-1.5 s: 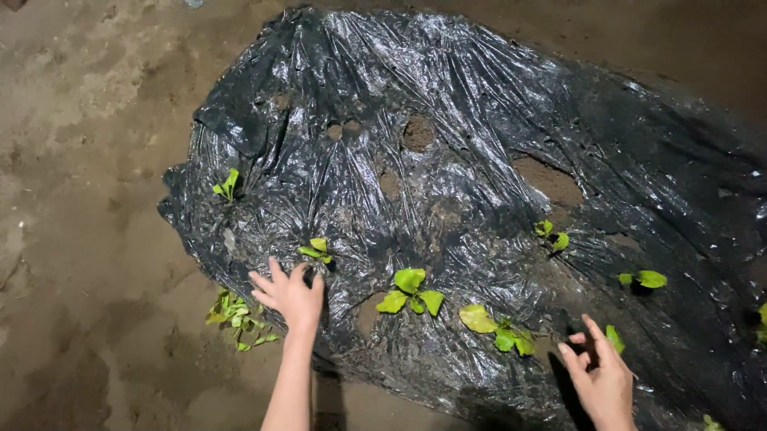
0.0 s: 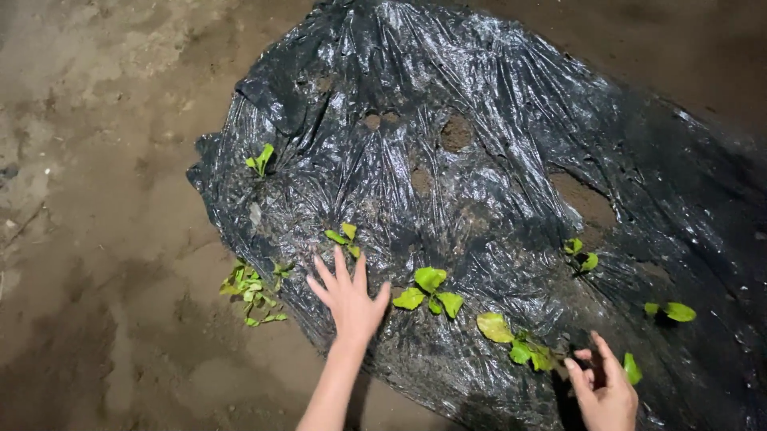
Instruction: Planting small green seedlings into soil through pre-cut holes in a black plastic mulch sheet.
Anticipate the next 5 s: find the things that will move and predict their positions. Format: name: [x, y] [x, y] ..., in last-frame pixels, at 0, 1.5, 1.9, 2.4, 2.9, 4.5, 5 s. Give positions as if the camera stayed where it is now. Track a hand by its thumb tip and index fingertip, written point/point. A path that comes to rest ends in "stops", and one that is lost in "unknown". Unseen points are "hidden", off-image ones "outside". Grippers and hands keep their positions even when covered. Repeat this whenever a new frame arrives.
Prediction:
small dark green seedling: [283, 269] [276, 274] [280, 276] [523, 325] [602, 330] outside outside
left hand: [387, 282]/[361, 254] [289, 277]/[281, 279] [274, 277]/[270, 278] [500, 337]/[499, 339] [549, 335]/[549, 311] [502, 345]/[511, 328] [468, 360]/[471, 340]
right hand: [572, 362]/[595, 334] [552, 363]/[572, 330] [560, 366]/[579, 335] [524, 353]/[521, 330] [572, 325]/[568, 313] outside outside

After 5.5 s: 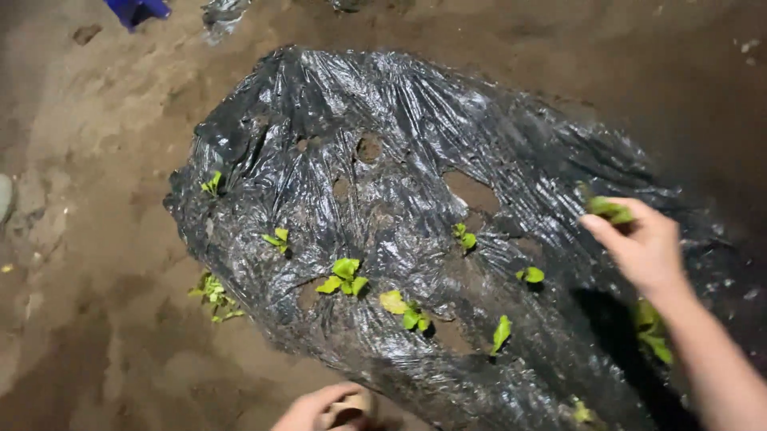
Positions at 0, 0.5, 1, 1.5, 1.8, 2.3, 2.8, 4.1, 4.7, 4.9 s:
small dark green seedling: [606, 210] [663, 269] [554, 248] [486, 217] [466, 220] [484, 214] [452, 206] [392, 183] [398, 180] [399, 180]
left hand: [356, 426]/[362, 389] [279, 351]/[282, 327] [364, 253]/[369, 229] [386, 222]/[383, 210] [390, 213]/[392, 204] [396, 212]/[392, 201] [397, 212]/[392, 199] [387, 204]/[386, 196] [389, 209]/[384, 204] [386, 209]/[381, 206]
right hand: [586, 225]/[593, 207] [644, 277]/[648, 260] [548, 261]/[556, 247] [484, 225]/[492, 222] [466, 229]/[477, 227] [482, 221]/[492, 220] [448, 213]/[459, 212] [396, 195]/[403, 200] [402, 194]/[406, 198] [402, 194]/[407, 198]

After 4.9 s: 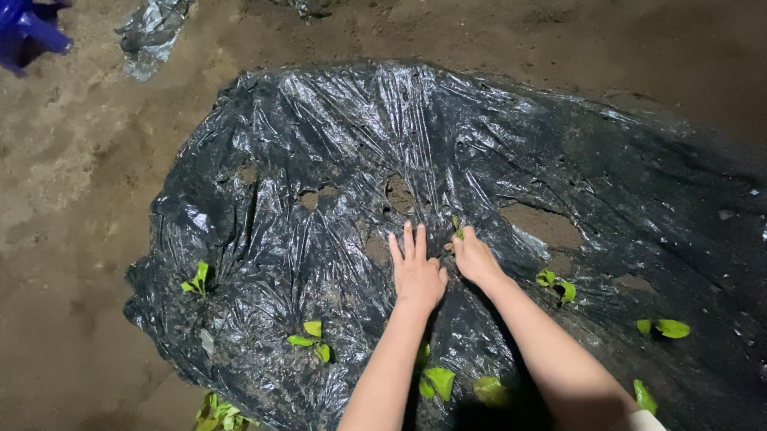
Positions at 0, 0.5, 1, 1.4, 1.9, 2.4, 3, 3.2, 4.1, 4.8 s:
small dark green seedling: [458, 230] [444, 239] [434, 251] [431, 256] [433, 257] [449, 254] stops
left hand: [447, 269]/[433, 262] [448, 274]/[439, 261] [448, 276]/[439, 261] [447, 280]/[439, 264] [445, 282]/[436, 269] [451, 280]/[434, 271] [425, 329]/[423, 286] [342, 386]/[349, 338] [249, 418]/[245, 421] [259, 409]/[261, 409]
right hand: [455, 241]/[458, 243] [449, 247]/[449, 243] [446, 256]/[447, 254] [445, 258]/[446, 258] [447, 262]/[446, 259] [461, 266]/[459, 250] [497, 299]/[506, 269] [496, 302]/[508, 267] [466, 327]/[473, 280] [463, 333]/[469, 288]

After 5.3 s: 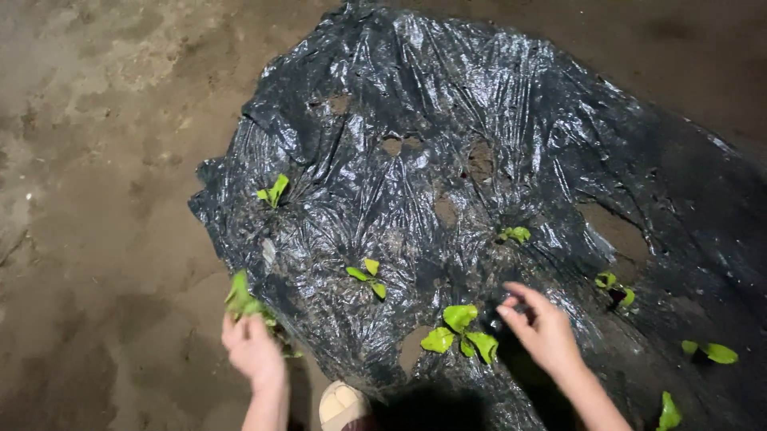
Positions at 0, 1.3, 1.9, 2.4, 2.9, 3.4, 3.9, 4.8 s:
narrow-leaved green seedling: [244, 299] [494, 181] [458, 184] [458, 178] [447, 180] [440, 181] [438, 184] [436, 187]
left hand: [260, 321]/[268, 317] [444, 219]/[441, 199] [447, 218]/[440, 196] [444, 217]/[438, 197] [442, 221]/[432, 202] [428, 218]/[422, 188] [431, 217]/[427, 196] [422, 218]/[420, 197]
right hand: [501, 312]/[504, 285] [481, 205]/[485, 203] [454, 212]/[458, 213] [458, 207]/[459, 209] [450, 208]/[457, 212] [445, 210]/[452, 213] [444, 212]/[449, 214] [441, 211]/[447, 207]

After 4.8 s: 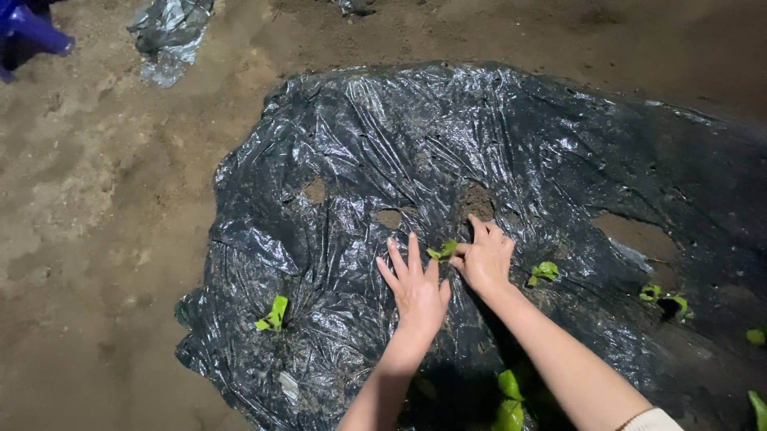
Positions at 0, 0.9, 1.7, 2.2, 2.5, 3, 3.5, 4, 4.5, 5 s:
broad-leaved green seedling: hidden hidden outside outside outside [244, 430] [419, 329] [485, 258] [473, 197] [421, 194]
left hand: [442, 284]/[432, 262] [456, 289]/[440, 264] outside outside/[311, 430] outside outside [421, 362]/[425, 354] [306, 282]/[296, 259] [304, 277]/[304, 255] [382, 244]/[385, 226]
right hand: [453, 261]/[457, 255] [474, 279]/[490, 275] [572, 330]/[580, 299] [568, 341]/[572, 311] [573, 336]/[574, 311] [523, 361]/[517, 336] [433, 357]/[428, 351] [477, 270]/[476, 260] [461, 210]/[464, 199] [414, 212]/[422, 198]

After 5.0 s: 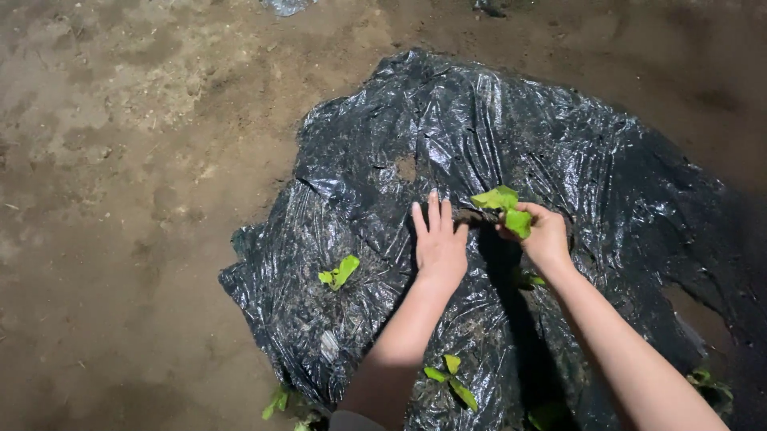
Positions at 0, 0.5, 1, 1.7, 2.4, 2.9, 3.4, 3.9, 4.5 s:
broad-leaved green seedling: [506, 208] [505, 206] [551, 195] [501, 225] [467, 224] [467, 224] [451, 228] [448, 224] [456, 223]
left hand: [458, 243]/[463, 226] [449, 248]/[454, 229] [432, 242]/[432, 229] [432, 253]/[432, 237] [429, 253]/[426, 241] [436, 248]/[436, 231] [434, 245]/[431, 223] [440, 243]/[434, 222] [430, 248]/[424, 229]
right hand: [495, 223]/[507, 212] [495, 216]/[502, 209] [538, 206]/[550, 203] [489, 240]/[497, 226] [474, 237]/[477, 232] [465, 232]/[472, 227] [456, 248]/[461, 235] [451, 248]/[458, 235] [462, 247]/[468, 233]

